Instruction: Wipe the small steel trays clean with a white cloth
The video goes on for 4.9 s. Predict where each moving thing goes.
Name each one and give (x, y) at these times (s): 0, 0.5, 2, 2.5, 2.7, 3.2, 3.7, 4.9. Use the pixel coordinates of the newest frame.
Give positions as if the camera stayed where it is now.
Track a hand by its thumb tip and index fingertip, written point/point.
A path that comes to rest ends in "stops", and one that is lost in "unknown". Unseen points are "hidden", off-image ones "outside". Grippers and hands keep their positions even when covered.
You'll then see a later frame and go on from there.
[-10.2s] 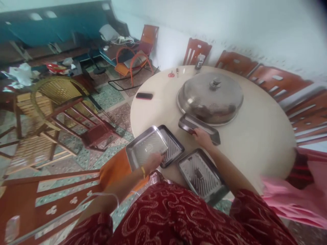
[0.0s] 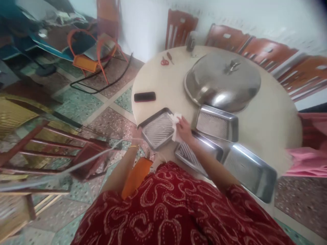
ribbed steel tray: hidden (165, 130) (153, 122) (151, 113) stops
white cloth: (176, 125) (157, 134) (160, 120) (230, 126) (228, 119) (202, 106) (199, 127) (219, 136)
right hand: (180, 124)/(178, 118) (147, 131)/(150, 128) (161, 119)/(160, 120) (237, 124)/(237, 124) (231, 122)/(233, 120) (201, 108)/(200, 107) (202, 134)/(199, 134) (216, 140)/(215, 144)

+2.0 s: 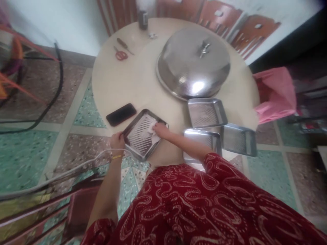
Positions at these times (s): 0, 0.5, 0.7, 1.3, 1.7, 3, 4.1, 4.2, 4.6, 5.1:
white cloth: (154, 133) (219, 111) (213, 104) (188, 100) (193, 123) (213, 123) (189, 113) (190, 114) (200, 117) (206, 128)
left hand: (123, 135)/(123, 133) (168, 118)/(167, 112) (192, 111)/(191, 107) (188, 111)/(188, 107) (186, 109)/(185, 106) (184, 107)/(183, 103) (184, 110)/(183, 106) (185, 110)/(184, 106) (184, 110)/(183, 105) (181, 108)/(180, 103)
right hand: (154, 131)/(153, 132) (225, 108)/(224, 107) (217, 106)/(217, 103) (188, 103)/(186, 101) (199, 128)/(197, 129) (212, 128)/(212, 132) (190, 119)/(186, 117) (192, 120)/(188, 118) (198, 122)/(196, 120) unknown

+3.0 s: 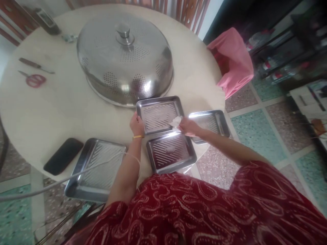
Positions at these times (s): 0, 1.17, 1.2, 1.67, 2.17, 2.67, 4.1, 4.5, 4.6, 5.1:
white cloth: (176, 122) (147, 121) (148, 121) (161, 120) (171, 129) (181, 140) (187, 152) (178, 133) (174, 137) (180, 162)
left hand: (138, 117)/(137, 111) (140, 120)/(139, 114) (140, 120)/(139, 114) (140, 120)/(139, 114) (135, 120)/(133, 113) (139, 137)/(135, 131) (148, 144)/(148, 138) (147, 148)/(143, 141) stops
right hand: (177, 128)/(179, 131) (150, 128)/(146, 127) (152, 127)/(148, 126) (161, 126)/(160, 124) unknown

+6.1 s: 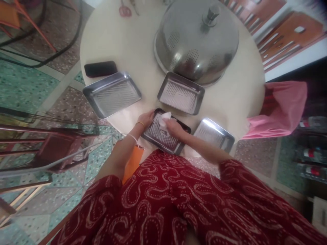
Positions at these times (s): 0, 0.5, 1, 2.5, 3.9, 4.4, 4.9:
white cloth: (165, 120) (145, 131) (152, 126) (169, 146) (168, 131) (165, 122) (159, 123)
left hand: (154, 114)/(155, 111) (155, 113)/(155, 111) (153, 115)/(155, 113) (157, 115)/(157, 111) (167, 130)/(165, 115) (163, 124)/(165, 121) (153, 122)/(153, 118)
right hand: (168, 127)/(165, 121) (147, 130)/(144, 130) (154, 130)/(151, 129) (172, 147)/(169, 147) (165, 125)/(165, 125) (169, 127)/(166, 121) (161, 130)/(157, 129)

